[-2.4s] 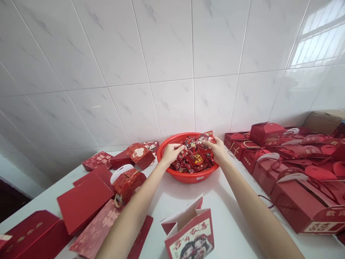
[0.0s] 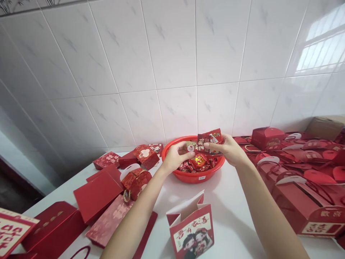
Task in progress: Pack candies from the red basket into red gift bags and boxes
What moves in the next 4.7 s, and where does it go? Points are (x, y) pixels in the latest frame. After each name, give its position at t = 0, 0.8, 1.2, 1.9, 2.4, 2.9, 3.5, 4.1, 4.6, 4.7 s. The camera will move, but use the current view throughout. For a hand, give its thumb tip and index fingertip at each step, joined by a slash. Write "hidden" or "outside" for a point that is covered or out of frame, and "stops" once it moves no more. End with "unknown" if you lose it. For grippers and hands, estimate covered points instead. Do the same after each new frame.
red gift bag with cartoon wedding couple: (191, 230) (189, 222) (187, 196) (189, 199) (187, 196) (187, 198) stops
bunch of red candy packets: (209, 141) (223, 138) (205, 151) (189, 164) (185, 163) (182, 165) (184, 174) (181, 180) (180, 185) (180, 186)
left hand: (198, 155)/(196, 146) (183, 192)/(187, 203) (185, 181)/(190, 176) (190, 190)/(191, 173) (189, 193)/(191, 173) (183, 185)/(189, 171) (180, 196)/(187, 172) (180, 196)/(187, 169) stops
right hand: (203, 145)/(203, 141) (215, 142)/(216, 136) (199, 160)/(198, 151) (185, 170)/(185, 163) (184, 163)/(186, 162) (180, 164)/(183, 165) (181, 175)/(185, 174) (185, 180)/(178, 176) (191, 185)/(189, 194) (191, 183)/(186, 190)

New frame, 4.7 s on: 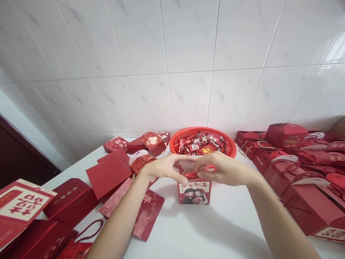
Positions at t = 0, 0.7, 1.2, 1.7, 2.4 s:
red gift bag with cartoon wedding couple: (194, 189) (196, 185) (193, 181) (197, 172) (199, 175)
left hand: (190, 185)/(199, 160) (191, 181)/(201, 157) (190, 164)/(197, 155) (189, 151)/(188, 136) (189, 150)/(190, 145)
right hand: (202, 173)/(197, 179) (206, 159)/(201, 158) (206, 157)/(202, 152) (207, 151)/(212, 157) (214, 137)/(215, 153)

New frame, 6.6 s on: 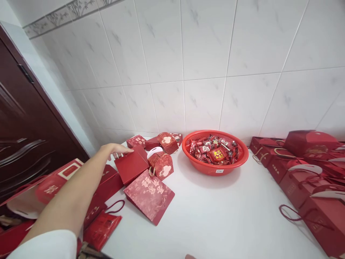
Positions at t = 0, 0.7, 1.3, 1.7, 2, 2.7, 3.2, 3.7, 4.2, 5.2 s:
plain red gift bag with oval window: (132, 166) (159, 152) (213, 191) (213, 193) (213, 188) (209, 187) stops
left hand: (140, 150)/(126, 151) (159, 127)/(162, 124) (212, 165)/(220, 175) (209, 169)/(221, 181) (217, 164)/(220, 166) (205, 166)/(212, 170) (204, 150)/(207, 149) (203, 163)/(205, 155) (206, 165)/(205, 160) (200, 149)/(205, 139)

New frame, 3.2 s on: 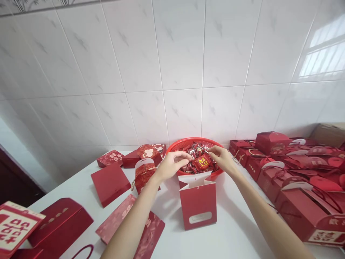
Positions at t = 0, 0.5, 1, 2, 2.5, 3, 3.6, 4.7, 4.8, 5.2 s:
left hand: (190, 161)/(193, 160) (190, 173)/(191, 164) (192, 175)/(191, 170) (185, 159)/(189, 148) (183, 161)/(189, 163) (188, 162)/(192, 165) (189, 162)/(194, 164) (187, 152)/(187, 147) (188, 152)/(187, 148) (192, 162)/(194, 160)
right hand: (210, 152)/(208, 153) (205, 163)/(204, 153) (205, 164)/(207, 165) (205, 163)/(206, 161) (211, 157)/(207, 151) (205, 150)/(204, 149) (197, 153)/(198, 154) (202, 148)/(205, 147) (197, 153)/(200, 151) (202, 145)/(207, 144)

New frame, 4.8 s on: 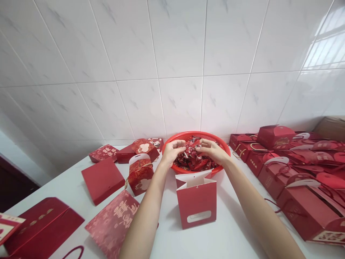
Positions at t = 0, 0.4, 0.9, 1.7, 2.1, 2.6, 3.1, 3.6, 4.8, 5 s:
handful of small red wrapped candies: hidden (209, 143) (207, 144) (205, 143) (203, 143) (202, 144) (203, 143) (208, 140) (210, 141) (211, 140)
left hand: (187, 148)/(186, 143) (191, 159)/(193, 156) (193, 170)/(199, 159) (189, 136)/(188, 144) (186, 136)/(185, 146) (187, 139)/(189, 146) (187, 157)/(189, 156) (190, 147)/(191, 144) (193, 163)/(198, 159) (191, 152)/(194, 149)
right hand: (196, 149)/(199, 147) (202, 140)/(207, 139) (207, 138)/(209, 139) (208, 137)/(208, 139) (205, 138)/(207, 140) (205, 140)/(205, 140) (205, 139)/(208, 142) (208, 137)/(210, 140) (209, 136)/(213, 138) (210, 136)/(213, 138)

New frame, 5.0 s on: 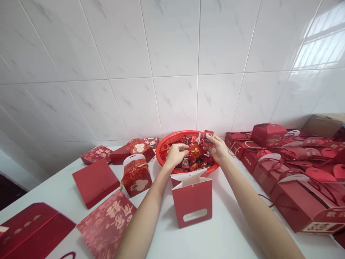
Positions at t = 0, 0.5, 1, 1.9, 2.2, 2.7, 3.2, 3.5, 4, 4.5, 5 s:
handful of small red wrapped candies: (206, 140) (208, 139) (207, 140) (209, 140) (209, 139) (211, 138) (210, 138) (211, 138) (210, 139) (210, 131) (216, 132)
orange-red wrapped candy: hidden hidden hidden hidden hidden hidden hidden (186, 134) (180, 142) (189, 172) hidden
left hand: (187, 152)/(190, 149) (193, 169)/(195, 168) (185, 176)/(189, 174) (187, 150)/(190, 149) (180, 144)/(181, 141) (187, 144)/(191, 144) unknown
right hand: (205, 136)/(208, 137) (208, 135)/(211, 138) (207, 136)/(212, 139) (208, 136)/(212, 138) (208, 136)/(213, 139) (210, 134)/(214, 137) (210, 135)/(214, 138) (210, 135)/(214, 137) (210, 135)/(214, 138) (212, 129)/(215, 132) (219, 131)/(217, 127)

